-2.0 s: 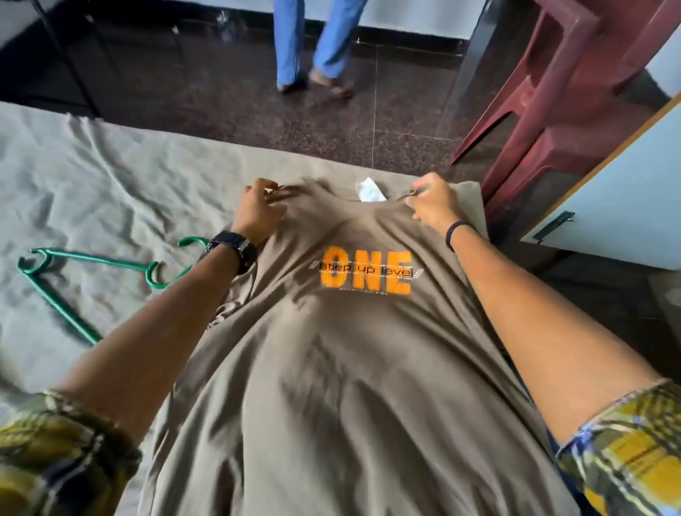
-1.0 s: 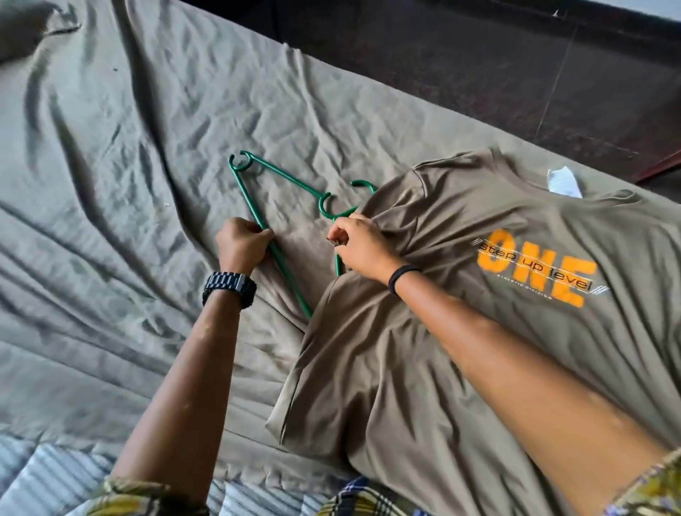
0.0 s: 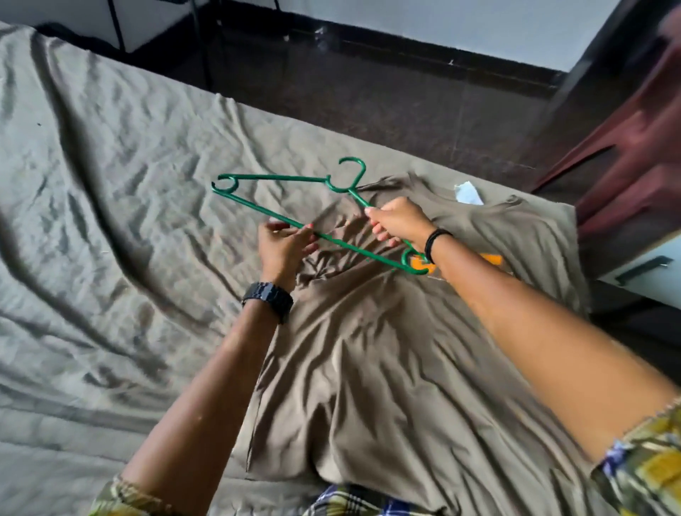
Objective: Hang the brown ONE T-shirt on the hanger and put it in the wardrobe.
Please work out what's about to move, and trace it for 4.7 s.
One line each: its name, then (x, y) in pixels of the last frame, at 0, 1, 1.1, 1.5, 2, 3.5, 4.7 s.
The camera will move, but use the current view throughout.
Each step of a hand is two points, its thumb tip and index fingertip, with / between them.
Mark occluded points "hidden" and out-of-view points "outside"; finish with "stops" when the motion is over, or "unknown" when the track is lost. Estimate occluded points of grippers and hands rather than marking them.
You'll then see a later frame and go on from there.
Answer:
brown ONE T-shirt: (420, 346) (460, 327) (459, 329) (463, 327) (465, 321) (460, 327) hidden
green plastic hanger: (330, 207) (530, 196) (524, 194) (512, 183) (443, 173) (421, 165) outside
left hand: (309, 230)/(287, 227) (418, 178)/(407, 183) (408, 184)/(406, 184) (405, 184)/(411, 174) (406, 176)/(405, 173) (392, 160)/(402, 154) outside
right hand: (367, 209)/(371, 225) (571, 169)/(563, 191) (562, 168)/(554, 186) (548, 157)/(540, 174) (465, 164)/(463, 182) (532, 198)/(533, 196) outside

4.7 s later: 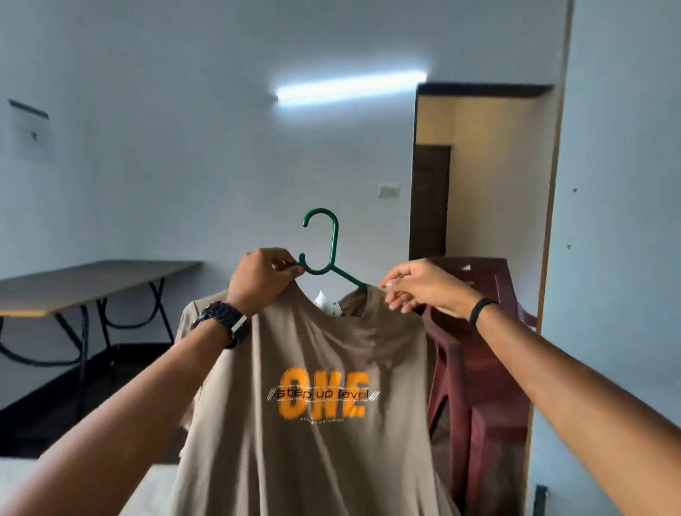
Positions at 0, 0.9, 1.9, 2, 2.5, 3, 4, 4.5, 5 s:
brown ONE T-shirt: (319, 436) (354, 382) (344, 379) (343, 382) (347, 384) (333, 392) (356, 382) (485, 334) outside
green plastic hanger: (321, 273) (326, 212) (322, 201) (323, 205) (331, 213) (330, 216) (351, 193) (478, 138) outside
left hand: (302, 265)/(299, 266) (290, 222)/(289, 231) (304, 209)/(303, 223) (305, 212)/(305, 224) (317, 214)/(304, 239) (315, 216)/(290, 232) (310, 203)/(313, 215) (437, 148)/(429, 159) outside
right hand: (386, 284)/(383, 289) (391, 226)/(426, 230) (391, 199)/(400, 237) (392, 206)/(403, 242) (407, 218)/(395, 225) (403, 196)/(397, 206) (390, 208)/(388, 214) (608, 151)/(659, 159) outside

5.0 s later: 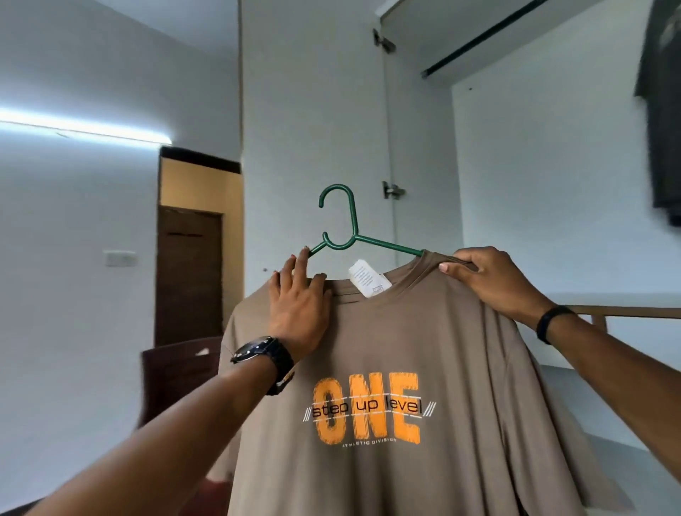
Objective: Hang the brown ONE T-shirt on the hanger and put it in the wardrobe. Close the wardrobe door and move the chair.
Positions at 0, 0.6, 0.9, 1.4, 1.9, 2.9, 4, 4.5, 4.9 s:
brown ONE T-shirt: (372, 431) (446, 272) (490, 171) (591, 132) (630, 106) (673, 64) (673, 80) (642, 125) (642, 125)
green plastic hanger: (343, 247) (420, 157) (459, 54) (554, 19) outside outside outside outside hidden
left hand: (328, 284)/(326, 274) (410, 194)/(405, 190) (452, 87)/(440, 77) (566, 56)/(570, 40) (612, 44)/(622, 30) (648, 22)/(650, 2) outside (620, 89)/(626, 80) (452, 187)/(455, 179)
right hand: (440, 262)/(469, 279) (489, 148)/(504, 159) (529, 19)/(551, 19) outside outside outside outside (633, 97)/(633, 98) (476, 189)/(473, 190)

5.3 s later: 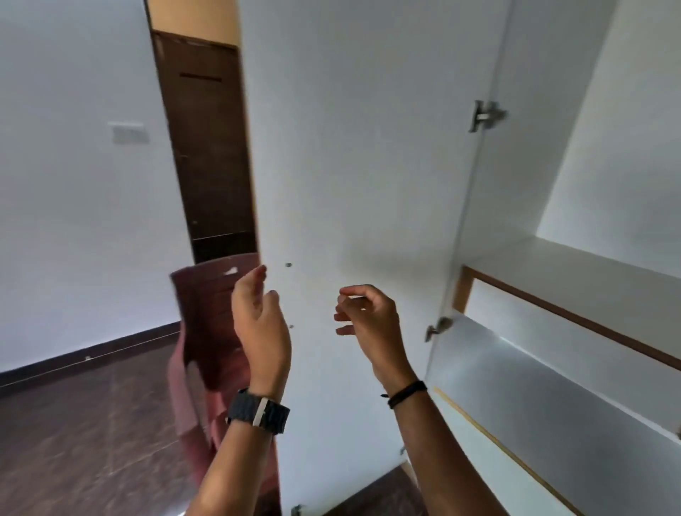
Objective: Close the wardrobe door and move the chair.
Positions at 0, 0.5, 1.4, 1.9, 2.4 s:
wooden wardrobe door: (356, 234) (348, 251) (501, 305) (585, 247) (587, 246)
left hand: (270, 294)/(266, 266) (235, 251)/(263, 258) (520, 401)/(529, 373) outside outside
right hand: (342, 300)/(339, 295) (254, 310)/(287, 283) (502, 426)/(507, 410) outside outside

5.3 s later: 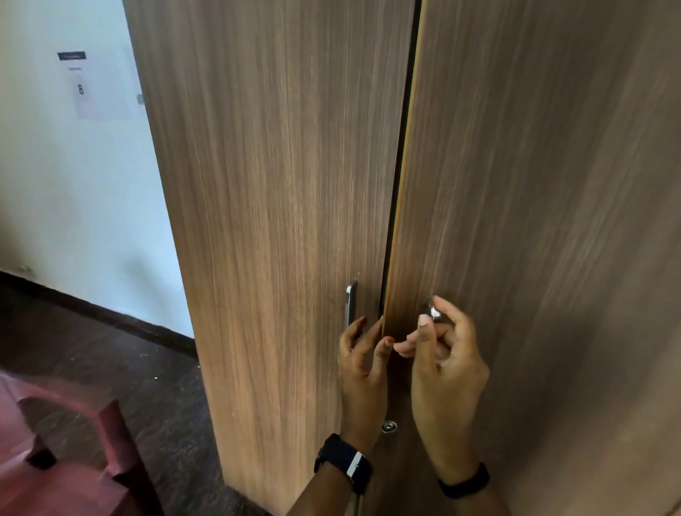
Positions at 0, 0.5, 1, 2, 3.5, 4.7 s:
wooden wardrobe door: (543, 255) (526, 245) (520, 234) (513, 304) (513, 304) hidden
maroon plastic chair: (53, 463) (53, 463) (53, 463) (53, 463) (53, 463) outside
right hand: (424, 317)/(436, 293) (413, 282)/(410, 286) (411, 264)/(407, 264) (356, 328)/(362, 315) (3, 448)/outside (64, 482)/(70, 483)

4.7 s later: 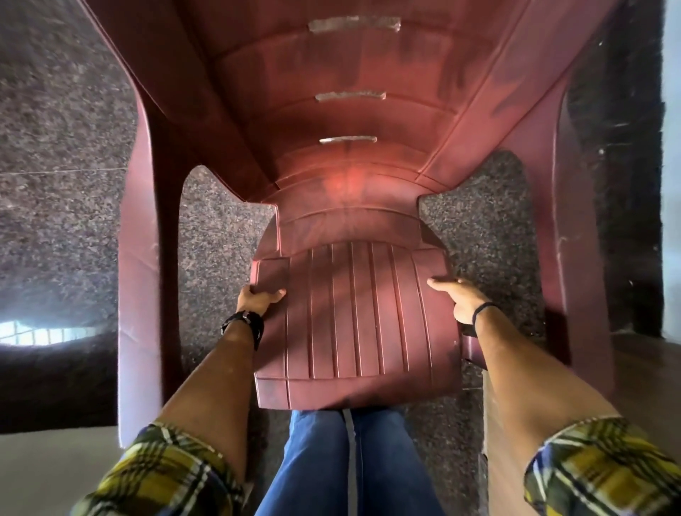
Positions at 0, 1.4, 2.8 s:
maroon plastic chair: (349, 234) outside outside
left hand: (286, 294)/(260, 291) (601, 155)/(560, 141) (631, 172)/(603, 158)
right hand: (425, 285)/(425, 282) (664, 313)/(630, 325) outside/(625, 322)

